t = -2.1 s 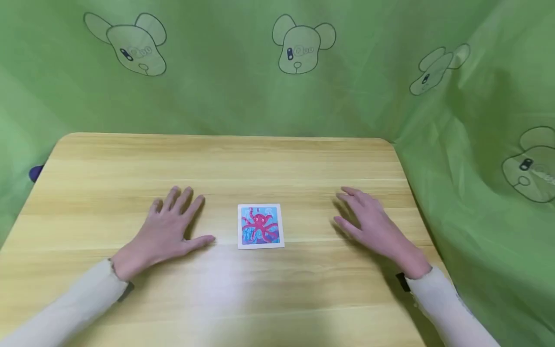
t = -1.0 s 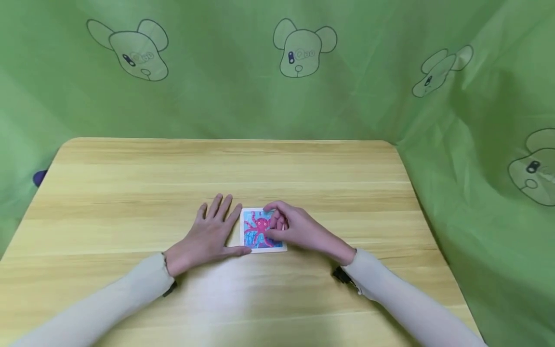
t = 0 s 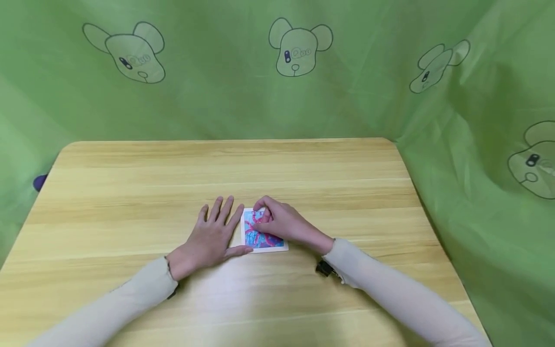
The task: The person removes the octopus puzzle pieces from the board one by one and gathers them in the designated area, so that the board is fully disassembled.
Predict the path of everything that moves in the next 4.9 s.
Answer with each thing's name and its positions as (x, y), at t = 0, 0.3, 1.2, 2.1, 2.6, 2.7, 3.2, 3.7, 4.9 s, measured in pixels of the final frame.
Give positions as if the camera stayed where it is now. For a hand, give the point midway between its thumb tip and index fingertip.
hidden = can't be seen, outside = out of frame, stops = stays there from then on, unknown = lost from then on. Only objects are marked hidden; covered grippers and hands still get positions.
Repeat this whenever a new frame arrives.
light blue corner puzzle piece with tentacle tips: (251, 217) (251, 217) (252, 217) (281, 207) (306, 207) stops
right hand: (268, 218) (269, 215) (271, 213) (301, 204) (326, 204) (329, 203) (330, 200) (329, 198) (272, 223)

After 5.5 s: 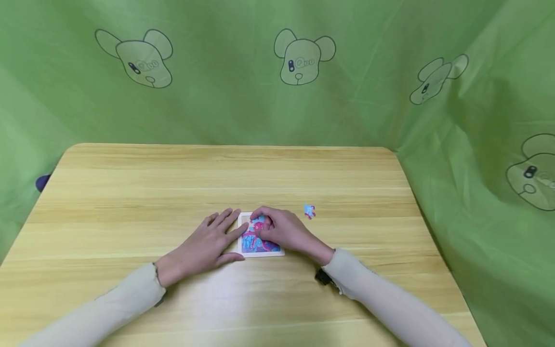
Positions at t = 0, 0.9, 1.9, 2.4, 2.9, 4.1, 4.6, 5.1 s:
blue puzzle piece with octopus head top: (259, 222) (261, 220) (260, 220) (259, 219) (261, 219) (304, 209) (327, 207) (329, 212)
right hand: (268, 225) (275, 221) (278, 215) (279, 215) (282, 217) (324, 209) (345, 205) (347, 209)

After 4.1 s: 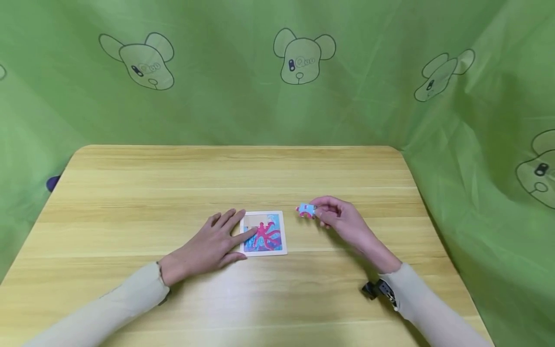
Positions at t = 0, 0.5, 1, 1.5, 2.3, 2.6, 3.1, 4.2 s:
blue puzzle piece with octopus head top: (306, 209) (330, 207) (332, 212) stops
right hand: (326, 209) (348, 205) (350, 209) (348, 209) (347, 211) (345, 211) (321, 220) (282, 230)

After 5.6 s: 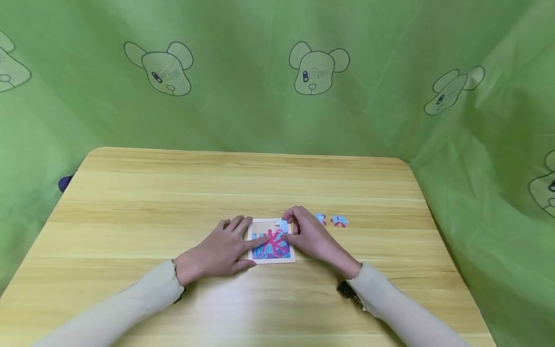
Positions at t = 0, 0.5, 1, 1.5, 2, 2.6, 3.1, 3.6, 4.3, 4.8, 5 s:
light blue corner puzzle piece with red curve: (282, 227) (282, 227) (291, 226) (310, 223) (333, 221) (353, 223) (359, 224) stops
right hand: (297, 227) (299, 225) (307, 223) (327, 220) (349, 219) (369, 218) (374, 219) (371, 221) (370, 222) (372, 217) (364, 218)

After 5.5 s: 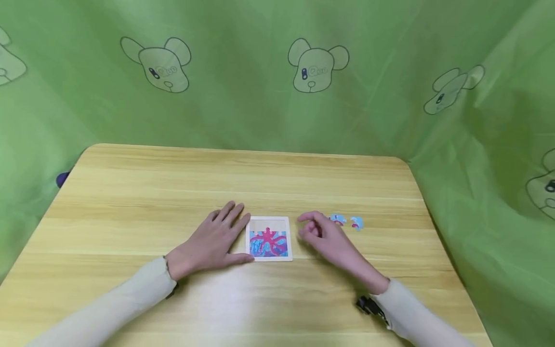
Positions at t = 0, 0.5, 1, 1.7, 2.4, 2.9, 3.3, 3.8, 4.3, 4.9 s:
blue edge puzzle piece with red tentacle: (256, 237) (256, 237) (256, 237) (257, 238) (277, 237) (302, 237) (317, 238) (322, 235) stops
right hand: (312, 227) (278, 236) (275, 236) (275, 236) (294, 232) (321, 233) (337, 235) stops

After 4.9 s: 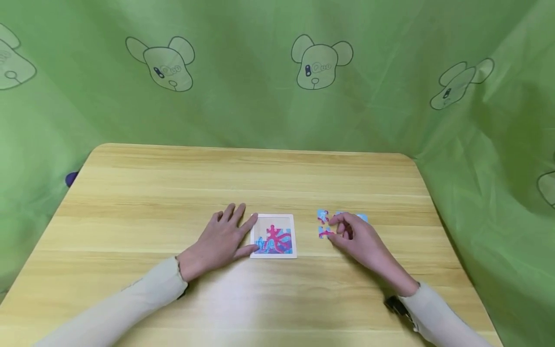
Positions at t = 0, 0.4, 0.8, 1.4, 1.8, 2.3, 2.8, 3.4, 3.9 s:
red octopus body puzzle piece: (273, 234) (273, 234) (273, 234) (273, 234) (275, 232) (274, 233) (276, 235) (295, 231) (323, 229)
right hand: (342, 231) (334, 227) (303, 232) (287, 235) (289, 236) (291, 231) (292, 231) (311, 228) (340, 224)

